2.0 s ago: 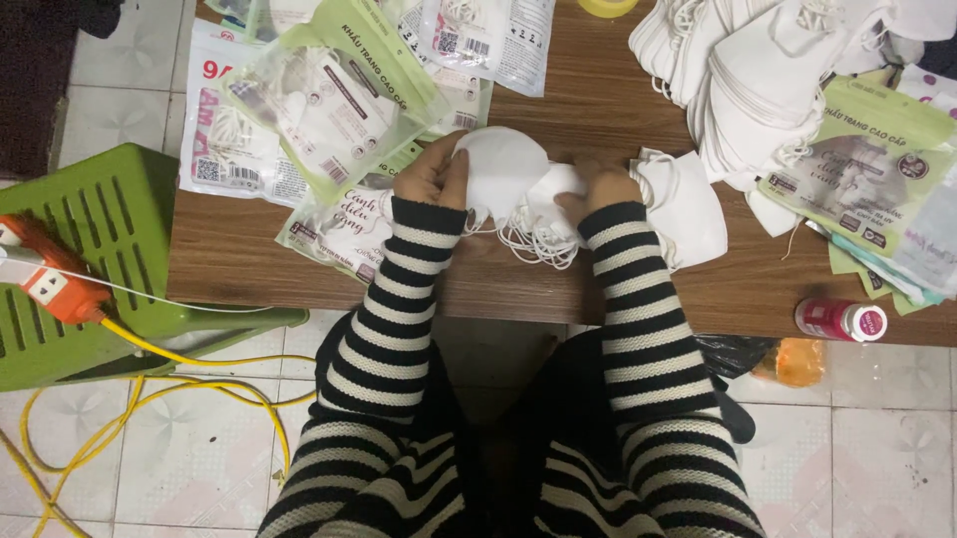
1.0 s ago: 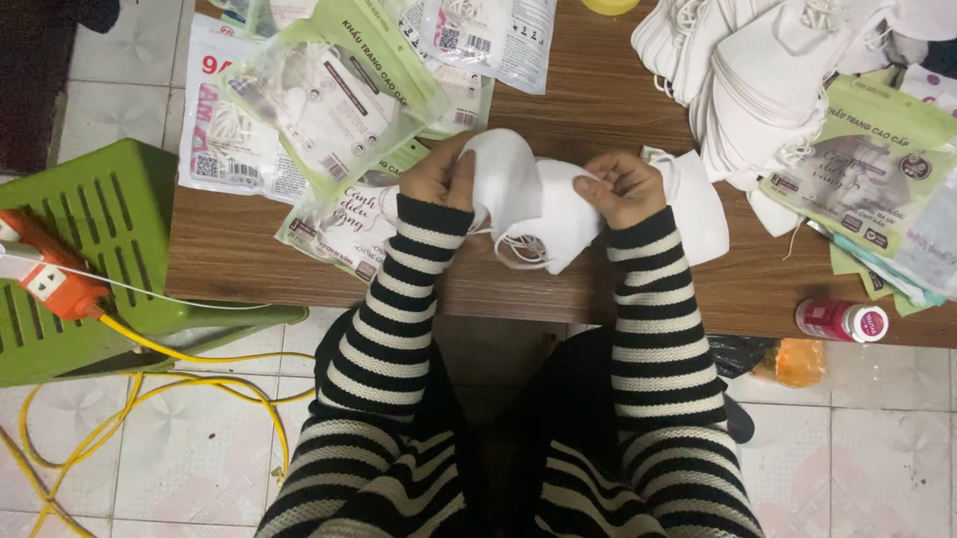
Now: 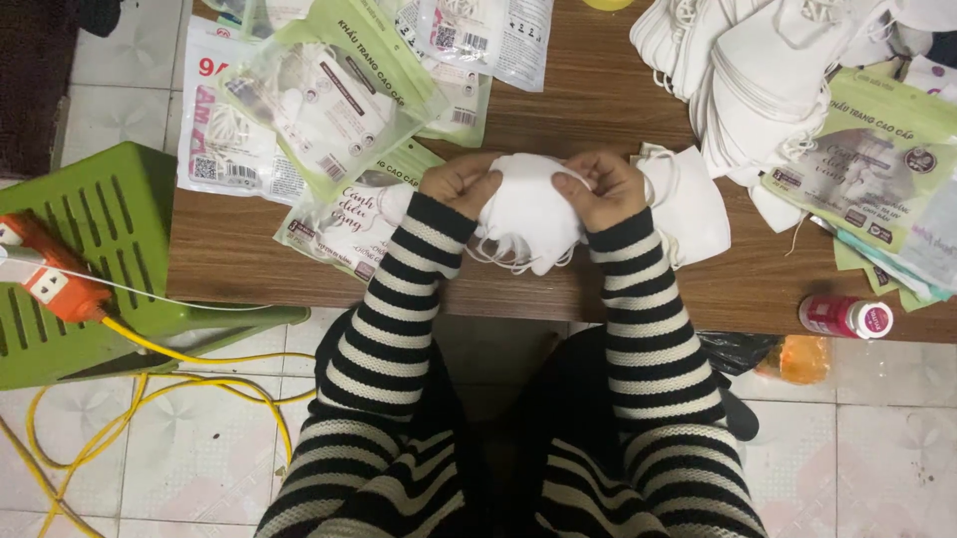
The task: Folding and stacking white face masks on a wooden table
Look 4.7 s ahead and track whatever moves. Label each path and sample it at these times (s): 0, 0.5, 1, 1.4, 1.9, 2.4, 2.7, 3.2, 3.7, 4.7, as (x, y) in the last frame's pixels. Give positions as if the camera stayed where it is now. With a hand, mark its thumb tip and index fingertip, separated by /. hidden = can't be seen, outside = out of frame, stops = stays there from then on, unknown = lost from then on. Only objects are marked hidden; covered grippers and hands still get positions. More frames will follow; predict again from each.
stack of white face masks: (516, 194) (521, 199) (488, 167) (483, 156) (483, 153) (502, 171) (511, 187) (491, 163) (482, 156) (511, 194)
white face mask: hidden hidden (543, 197) (543, 197) (546, 196) (532, 203) (523, 202) hidden hidden hidden
white face mask: hidden hidden hidden hidden hidden hidden hidden (548, 189) (558, 185) (524, 209)
left hand: (505, 160)/(512, 172) (506, 177)/(506, 149) (465, 157)/(476, 143) (457, 152)/(467, 133) (461, 152)/(464, 133) (495, 165)/(494, 157) (493, 163)/(492, 155) (469, 148)/(473, 137) (460, 143)/(460, 133) (500, 170)/(500, 163)
right hand: (556, 173)/(569, 168) (542, 177)/(555, 165) (569, 178)/(572, 149) (555, 193)/(578, 155) (574, 168)/(577, 156) (556, 170)/(565, 160) (546, 165)/(546, 158) (545, 201)/(576, 139) (583, 157)/(586, 148) (550, 162)/(555, 160)

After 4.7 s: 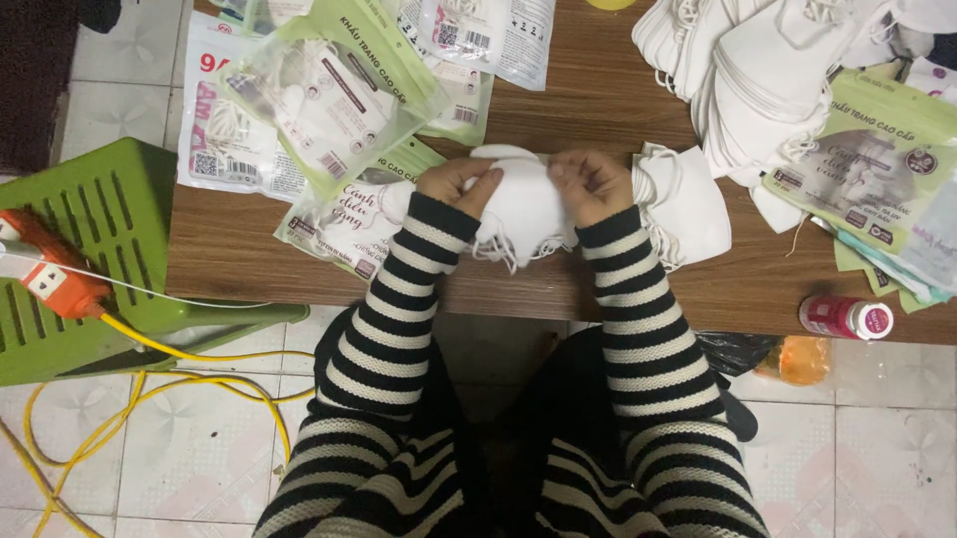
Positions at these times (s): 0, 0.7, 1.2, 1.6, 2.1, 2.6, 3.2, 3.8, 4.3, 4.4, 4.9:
stack of white face masks: (511, 191) (490, 152) (485, 149) (514, 192) (516, 198) (484, 149) (476, 143) (513, 193) (482, 147) stops
white face mask: hidden (546, 194) (559, 190) (527, 210) (525, 209) hidden hidden hidden hidden hidden hidden
white face mask: hidden hidden hidden hidden hidden (541, 193) (552, 195) (527, 209) hidden hidden hidden
left hand: (502, 167)/(501, 160) (460, 140)/(466, 131) (461, 141)/(465, 131) (503, 167)/(502, 166) (516, 181)/(511, 168) (460, 144)/(462, 130) (456, 141)/(453, 125) (509, 165)/(508, 160) (448, 136)/(447, 125) stops
right hand: (551, 160)/(556, 157) (557, 174)/(565, 162) (582, 161)/(583, 159) (545, 181)/(550, 177) (540, 181)/(548, 171) (541, 204)/(571, 153) (586, 162)/(589, 158) (545, 176)/(550, 165) (549, 201)/(571, 157) (549, 200)/(571, 162) (561, 188)/(568, 171)

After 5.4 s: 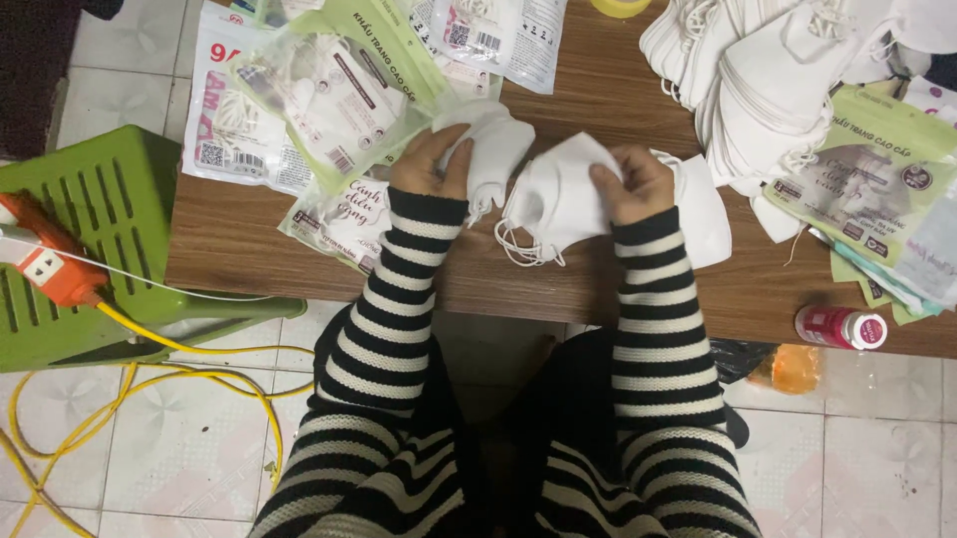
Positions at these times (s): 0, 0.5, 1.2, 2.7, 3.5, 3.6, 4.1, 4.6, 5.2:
stack of white face masks: (487, 149) (521, 195) (495, 143) (505, 128) (478, 141) (468, 141) (487, 170) (515, 189) (474, 136)
white face mask: (570, 188) (534, 215) hidden hidden hidden hidden hidden hidden hidden
white face mask: hidden hidden (552, 204) (552, 204) (550, 190) (552, 186) (543, 208) (531, 207) hidden
left hand: (466, 138)/(467, 125) (517, 169)/(517, 159) (454, 146)/(463, 128) (502, 125)/(499, 122) (448, 130)/(451, 128) (444, 133)/(447, 130) (470, 148)/(469, 147) (499, 154)/(503, 160) (450, 127)/(449, 124)
right hand: (592, 163)/(599, 156) (546, 190)/(555, 184) (558, 204)/(577, 173) (576, 152)/(580, 140) (575, 166)/(575, 156) (591, 164)/(588, 163) (560, 175)/(562, 165) (541, 171)/(543, 167) (561, 186)/(579, 154)

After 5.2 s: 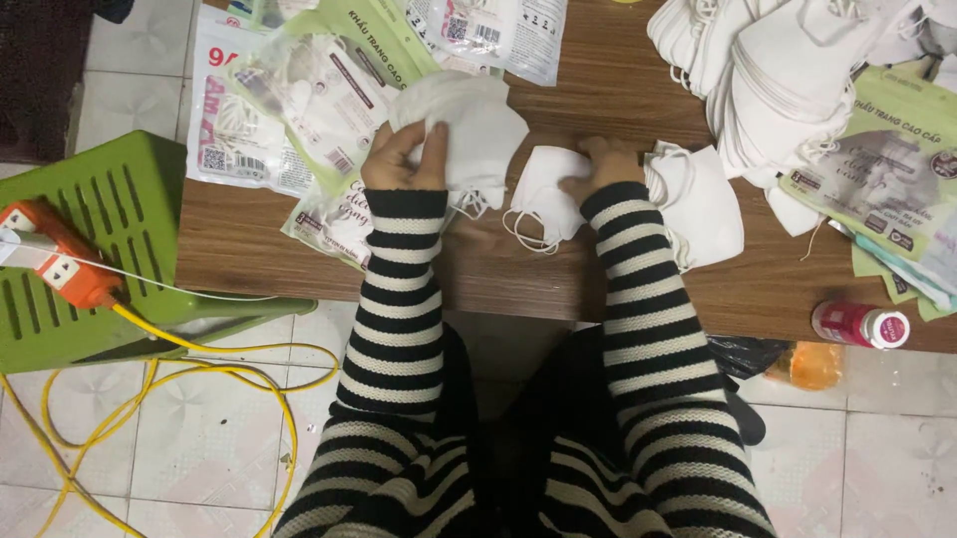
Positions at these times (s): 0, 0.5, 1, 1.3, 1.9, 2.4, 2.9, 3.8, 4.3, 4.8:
stack of white face masks: (467, 134) (465, 144) (498, 166) (518, 184) (520, 175) (529, 140) (533, 150) (527, 157) (494, 190) (495, 193)
white face mask: (549, 191) (577, 182) (559, 189) (528, 192) hidden hidden hidden hidden hidden hidden
left hand: (442, 127)/(440, 123) (445, 132)/(444, 130) (492, 152)/(485, 151) (505, 155)/(493, 152) (481, 135)/(476, 116) (476, 101)/(494, 84) (443, 92)/(460, 117) (515, 145)/(450, 70) (457, 68)/(485, 108) (452, 112)/(473, 132)
right hand: (564, 180)/(582, 147) (610, 169)/(609, 156) (562, 176)/(575, 166) (536, 170)/(542, 154) (532, 188)/(553, 154) (539, 183)/(543, 163) (573, 114)/(565, 119) (537, 172)/(554, 149) (518, 210)/(508, 163) (543, 173)/(544, 119)

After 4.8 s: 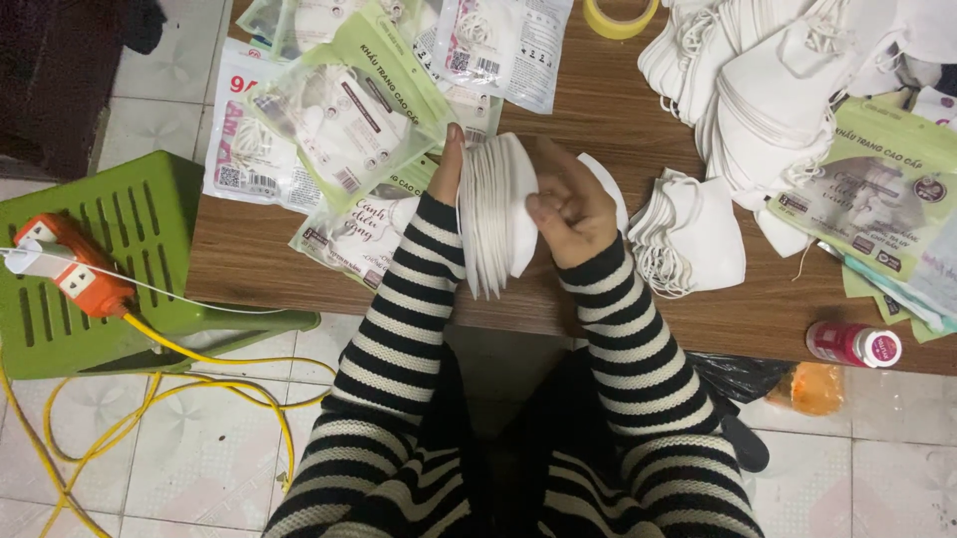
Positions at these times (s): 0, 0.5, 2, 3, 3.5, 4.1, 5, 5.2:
left hand: (455, 138)/(476, 157) (450, 135)/(465, 145) (464, 125)/(473, 141) (471, 127)/(487, 152) stops
right hand: (539, 192)/(539, 143) (524, 216)/(523, 192) (511, 226)/(522, 189) (528, 211)/(526, 183) (515, 223)/(519, 188) (521, 219)/(520, 183) (507, 226)/(519, 185) (517, 215)/(516, 181)

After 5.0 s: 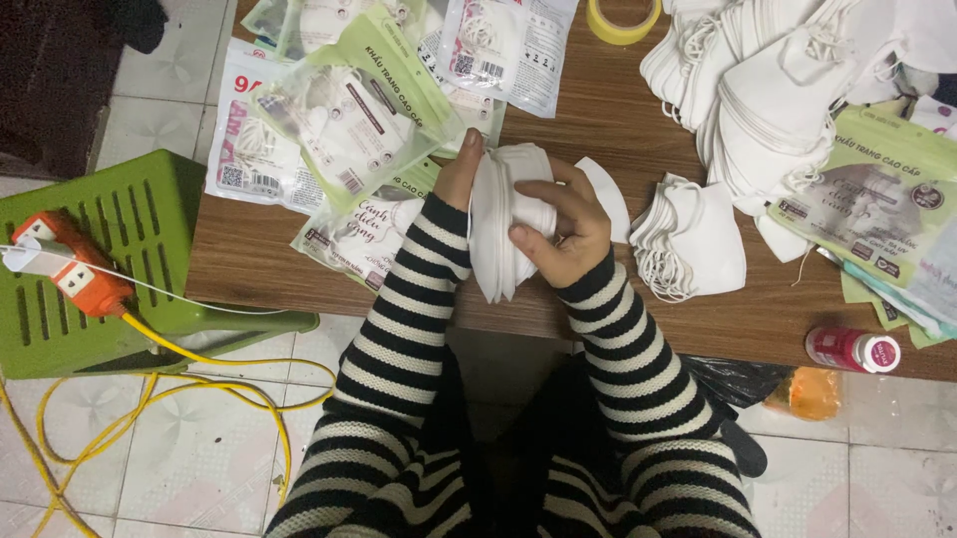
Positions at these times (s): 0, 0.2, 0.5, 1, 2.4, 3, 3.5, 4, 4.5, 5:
stack of white face masks: (508, 218) (508, 218) (508, 218) (509, 217) (512, 212) (523, 202) (566, 154) (535, 177) (485, 144) (456, 117)
left hand: (475, 128)/(486, 148) (474, 127)/(485, 148) (475, 123)/(492, 154) (479, 122)/(498, 159) (480, 124)/(493, 154) (498, 123)/(485, 147) (546, 208)/(541, 187) (504, 185)/(467, 164) (517, 163)/(451, 165) (466, 132)/(482, 149)
right hand: (510, 227)/(522, 186) (519, 215)/(519, 182) (533, 212)/(518, 193) (522, 220)/(521, 192) (517, 216)/(523, 185) (541, 197)/(563, 131) (597, 168)/(631, 138) (545, 214)/(562, 170) (753, 185)/(775, 182) (838, 219)/(836, 221)

